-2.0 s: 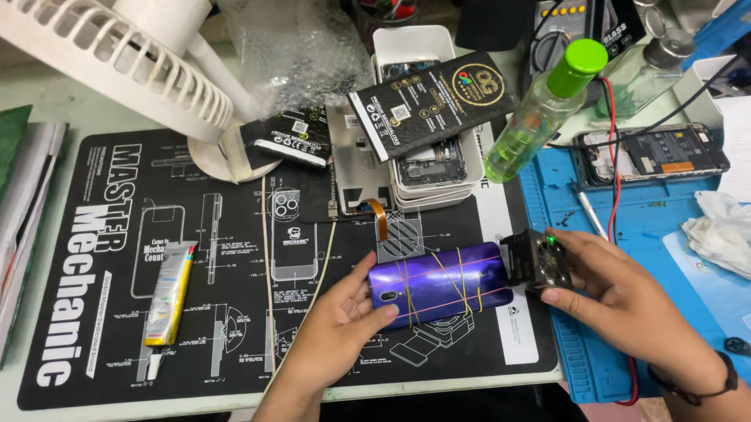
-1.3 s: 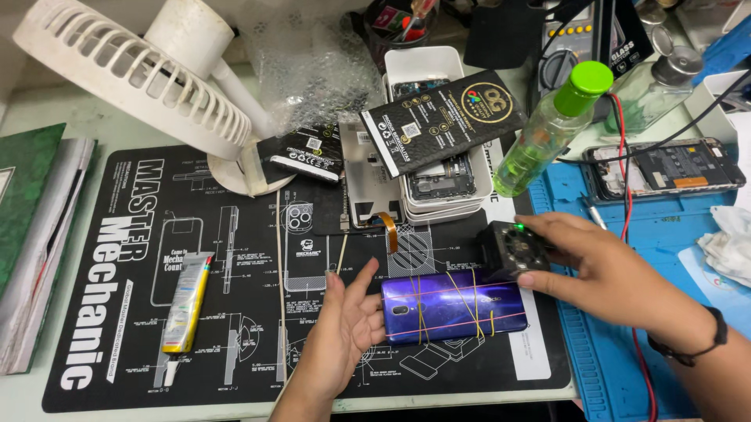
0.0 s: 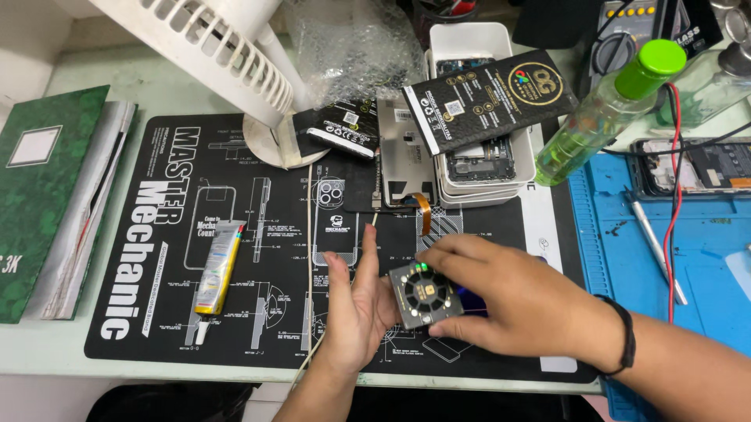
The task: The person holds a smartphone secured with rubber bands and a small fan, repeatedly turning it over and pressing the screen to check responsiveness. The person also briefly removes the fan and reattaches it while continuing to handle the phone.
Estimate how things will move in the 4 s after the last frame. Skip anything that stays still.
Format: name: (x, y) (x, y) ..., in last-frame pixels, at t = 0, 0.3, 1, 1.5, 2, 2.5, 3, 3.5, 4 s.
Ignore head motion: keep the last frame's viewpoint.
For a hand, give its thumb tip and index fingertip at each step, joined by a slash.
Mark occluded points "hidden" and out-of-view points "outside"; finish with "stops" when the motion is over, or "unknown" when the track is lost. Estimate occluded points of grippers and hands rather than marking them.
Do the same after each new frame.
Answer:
purple smartphone wrapped in rubber bands: (471, 295) (472, 299) (458, 286) (480, 304) (480, 306) (482, 294) stops
small dark square fan with green LED: (426, 293) (427, 297) (476, 283) (437, 310) (436, 310) (520, 337) (564, 322) (550, 278) (551, 262)
left hand: (322, 255)/(375, 229) (330, 260)/(379, 229) (421, 353)/(420, 238) (426, 337)/(432, 255) (424, 335)/(426, 253) (432, 339)/(425, 260) (433, 342)/(425, 262) (433, 340)/(426, 258) (434, 335)/(427, 249)
right hand: (433, 327)/(418, 254) (440, 333)/(427, 260) (480, 327)/(478, 250) (443, 339)/(442, 268) (445, 350)/(437, 275) (523, 370)/(532, 296) (564, 360)/(576, 291) (557, 322)/(560, 250) (550, 307)/(555, 234)

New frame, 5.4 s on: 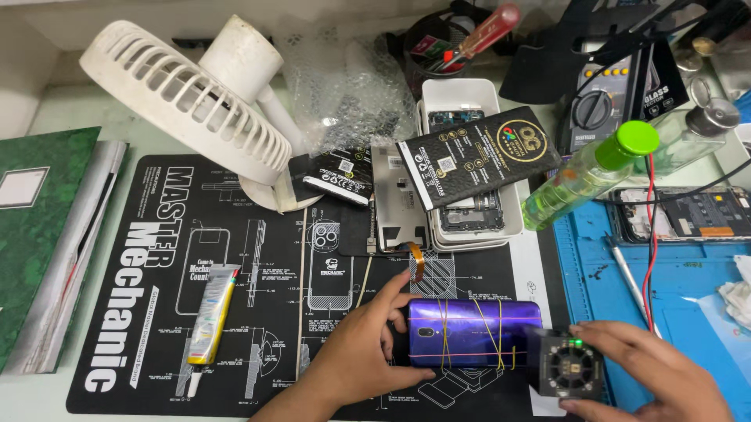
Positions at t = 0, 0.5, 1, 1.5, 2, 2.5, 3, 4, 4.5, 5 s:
purple smartphone wrapped in rubber bands: (475, 333) (475, 329) (475, 330) (472, 332) (470, 335) (475, 337) (476, 346) (522, 367) (487, 331) (486, 325)
small dark square fan with green LED: (569, 367) (508, 375) (497, 381) (472, 391) (561, 371) (541, 263) (547, 265) stops
left hand: (428, 380)/(406, 268) (428, 380)/(400, 264) (426, 384)/(409, 270) (421, 385)/(410, 273) (423, 385)/(414, 280) (426, 384)/(424, 301) (442, 392)/(432, 301) (499, 314)/(481, 301) (466, 296)/(466, 296) (463, 295)/(464, 295)
right hand: (565, 399)/(571, 328) (499, 401)/(514, 342) (500, 410)/(511, 348) (484, 419)/(489, 357) (557, 399)/(578, 335) (537, 297)/(559, 237) (488, 394)/(465, 307) (567, 336)/(483, 331) (541, 334)/(494, 323) (520, 343)/(527, 316)

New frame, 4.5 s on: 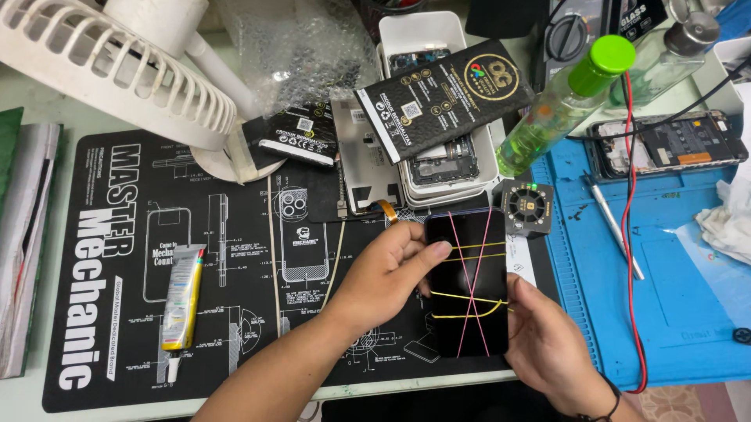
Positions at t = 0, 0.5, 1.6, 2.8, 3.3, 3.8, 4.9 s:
left hand: (442, 250)/(444, 250) (439, 248)/(441, 249) (456, 295)/(451, 218) (445, 275)/(440, 216) (448, 290)/(435, 210) (447, 287)/(433, 204) (457, 294)/(443, 206)
right hand: (522, 280)/(475, 275) (501, 291)/(508, 264) (517, 275)/(499, 276) (495, 317)/(498, 250) (460, 348)/(502, 242) (465, 336)/(502, 244) (472, 295)/(510, 217)

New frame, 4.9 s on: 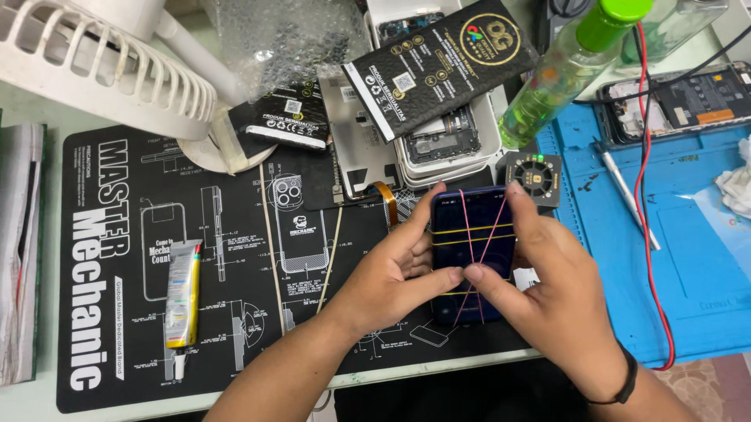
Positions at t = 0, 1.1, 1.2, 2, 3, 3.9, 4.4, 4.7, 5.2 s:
purple smartphone wrapped in rubber bands: (473, 256) (466, 255) (466, 255) (460, 256) (462, 257) (476, 275) (476, 283) (487, 248) (480, 285)
left hand: (457, 275)/(439, 184) (446, 259)/(438, 185) (446, 259)/(436, 185) (448, 264)/(426, 183) (453, 271)/(411, 180) (458, 302)/(431, 183) (468, 310)/(436, 187) (455, 290)/(424, 198) (458, 291)/(447, 258)
right hand: (473, 275)/(510, 191) (501, 285)/(515, 223) (498, 284)/(515, 221) (500, 284)/(507, 226) (503, 286)/(505, 239) (503, 332)/(482, 248) (507, 335)/(461, 256) (497, 305)/(517, 242) (499, 314)/(498, 276)

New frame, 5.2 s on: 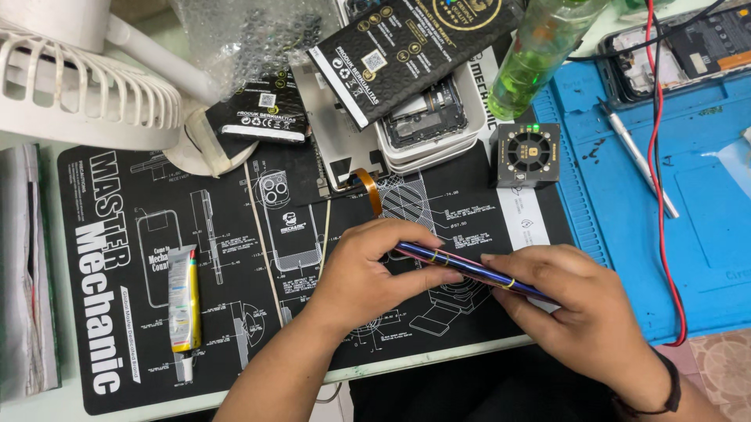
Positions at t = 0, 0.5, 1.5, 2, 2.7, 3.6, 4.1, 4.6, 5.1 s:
purple smartphone wrapped in rubber bands: (475, 271) (481, 277) (483, 277) (487, 276) (495, 274) (493, 273) (496, 272) (490, 268) (488, 265)
left hand: (451, 280)/(437, 245) (459, 285)/(456, 255) (461, 286)/(458, 257) (460, 284)/(455, 260) (460, 282)/(452, 252) (459, 281)/(452, 252) (442, 262)/(438, 239) (451, 269)/(441, 243) (457, 274)/(445, 247)
right hand: (499, 299)/(494, 260) (487, 290)/(498, 264) (487, 293)/(501, 266) (497, 293)/(514, 266) (536, 295)/(552, 270) (558, 300)/(571, 277) (568, 302)/(599, 274) (563, 295)/(568, 277) (522, 199)/(534, 110)

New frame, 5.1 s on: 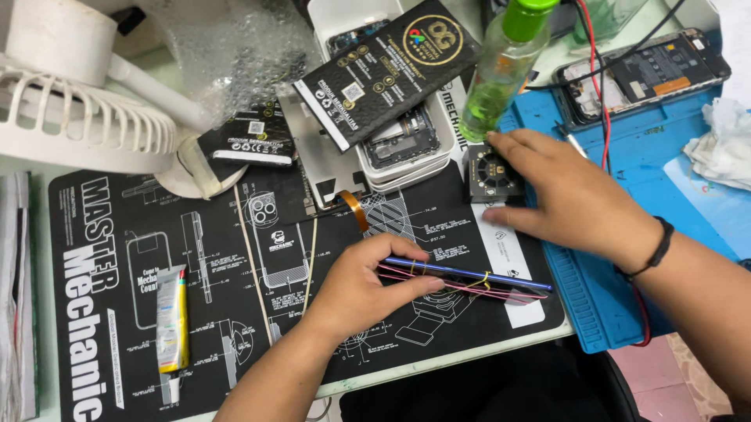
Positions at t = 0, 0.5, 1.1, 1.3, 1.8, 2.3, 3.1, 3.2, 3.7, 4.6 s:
purple smartphone wrapped in rubber bands: (465, 279) (420, 267) (394, 267) (386, 263) (443, 273) (445, 274) (448, 275) (449, 276) (421, 268) (448, 279)
small dark square fan with green LED: (494, 172) (472, 286) (441, 293) (403, 305) (508, 290) (409, 301) (540, 297) (540, 298) (470, 300) (532, 297)
left hand: (436, 288)/(425, 264) (430, 286)/(424, 264) (422, 292)/(417, 264) (416, 290)/(418, 268) (426, 295)/(423, 266) (415, 286)/(421, 265) (428, 294)/(426, 264) stops
right hand: (492, 217)/(495, 139) (470, 315)/(459, 240) (443, 325)/(408, 264) (434, 337)/(384, 283) (511, 326)/(486, 258) (442, 335)/(391, 281) (550, 332)/(538, 263) (548, 331)/(537, 262) (500, 333)/(472, 271) (534, 331)/(520, 263)

